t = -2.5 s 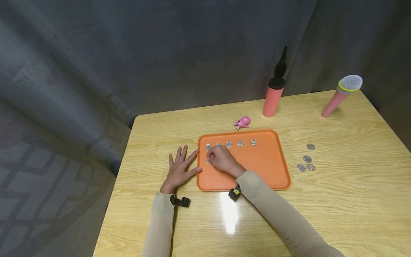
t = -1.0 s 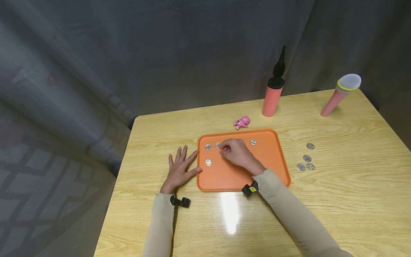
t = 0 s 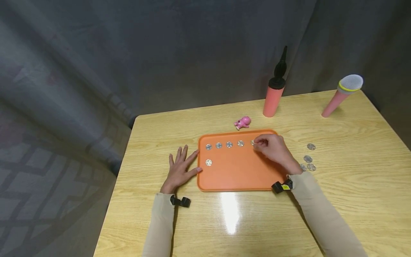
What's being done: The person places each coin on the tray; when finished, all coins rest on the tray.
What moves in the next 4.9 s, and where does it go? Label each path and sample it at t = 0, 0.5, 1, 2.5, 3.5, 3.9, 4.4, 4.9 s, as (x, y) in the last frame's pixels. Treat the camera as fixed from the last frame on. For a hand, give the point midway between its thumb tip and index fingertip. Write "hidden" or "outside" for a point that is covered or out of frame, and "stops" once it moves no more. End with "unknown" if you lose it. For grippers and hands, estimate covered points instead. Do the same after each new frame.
silver coin: (311, 146) (311, 146) hidden (310, 146) (313, 144) (310, 146) (299, 144) (281, 146)
right hand: (258, 145) (276, 141) (295, 136) (314, 144) (315, 146) (315, 142) (304, 141) (284, 144)

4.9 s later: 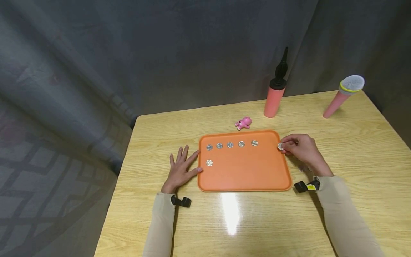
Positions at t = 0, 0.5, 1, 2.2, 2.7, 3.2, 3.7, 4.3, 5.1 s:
silver coin: (281, 146) (262, 149) (248, 153) (223, 161) stops
right hand: (285, 145) (267, 147) (251, 151) (226, 161) (222, 162) (222, 163) (231, 156) (259, 148) (290, 147)

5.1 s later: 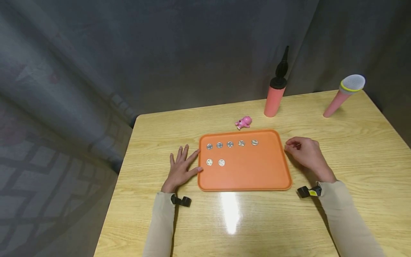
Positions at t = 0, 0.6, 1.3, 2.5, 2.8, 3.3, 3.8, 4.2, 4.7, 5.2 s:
silver coin: hidden hidden (309, 159) (312, 159) (316, 157) (318, 155) (318, 155) (318, 154) (316, 154) (308, 151)
right hand: (290, 147) (308, 149) (314, 157) (316, 158) (320, 157) (321, 155) (321, 154) (321, 155) (320, 153) (313, 149)

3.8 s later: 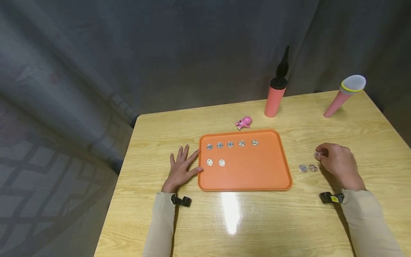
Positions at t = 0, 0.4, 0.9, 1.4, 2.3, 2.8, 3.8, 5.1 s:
silver coin: (318, 156) (318, 154) (317, 154) (308, 151) (280, 149) (264, 151) (240, 157) (234, 162)
right hand: (321, 155) (321, 155) (321, 154) (313, 150) (282, 147) (267, 149) (242, 156) (234, 163)

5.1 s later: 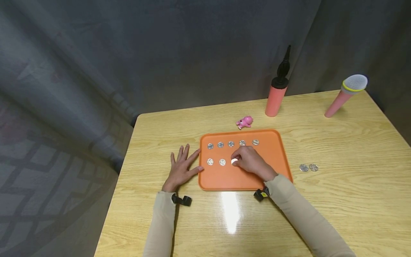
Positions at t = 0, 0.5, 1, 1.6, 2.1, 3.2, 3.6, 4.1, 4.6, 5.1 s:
right hand: (235, 163) (236, 161) (252, 151) (280, 147) (299, 150) (316, 165) (320, 164) (321, 164) (320, 166) (324, 163)

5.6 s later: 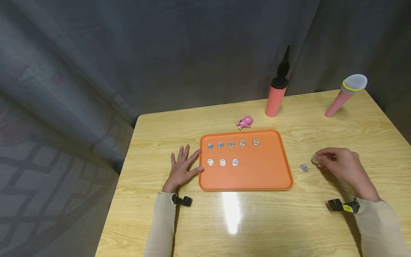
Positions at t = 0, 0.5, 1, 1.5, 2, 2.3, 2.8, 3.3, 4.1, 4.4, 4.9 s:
silver coin: (315, 160) (301, 154) (285, 152) (268, 153) (255, 157) (251, 159) stops
right hand: (321, 157) (307, 151) (289, 149) (272, 151) (258, 156) (253, 158) (252, 160) (249, 161) (253, 156) (260, 151) (281, 148)

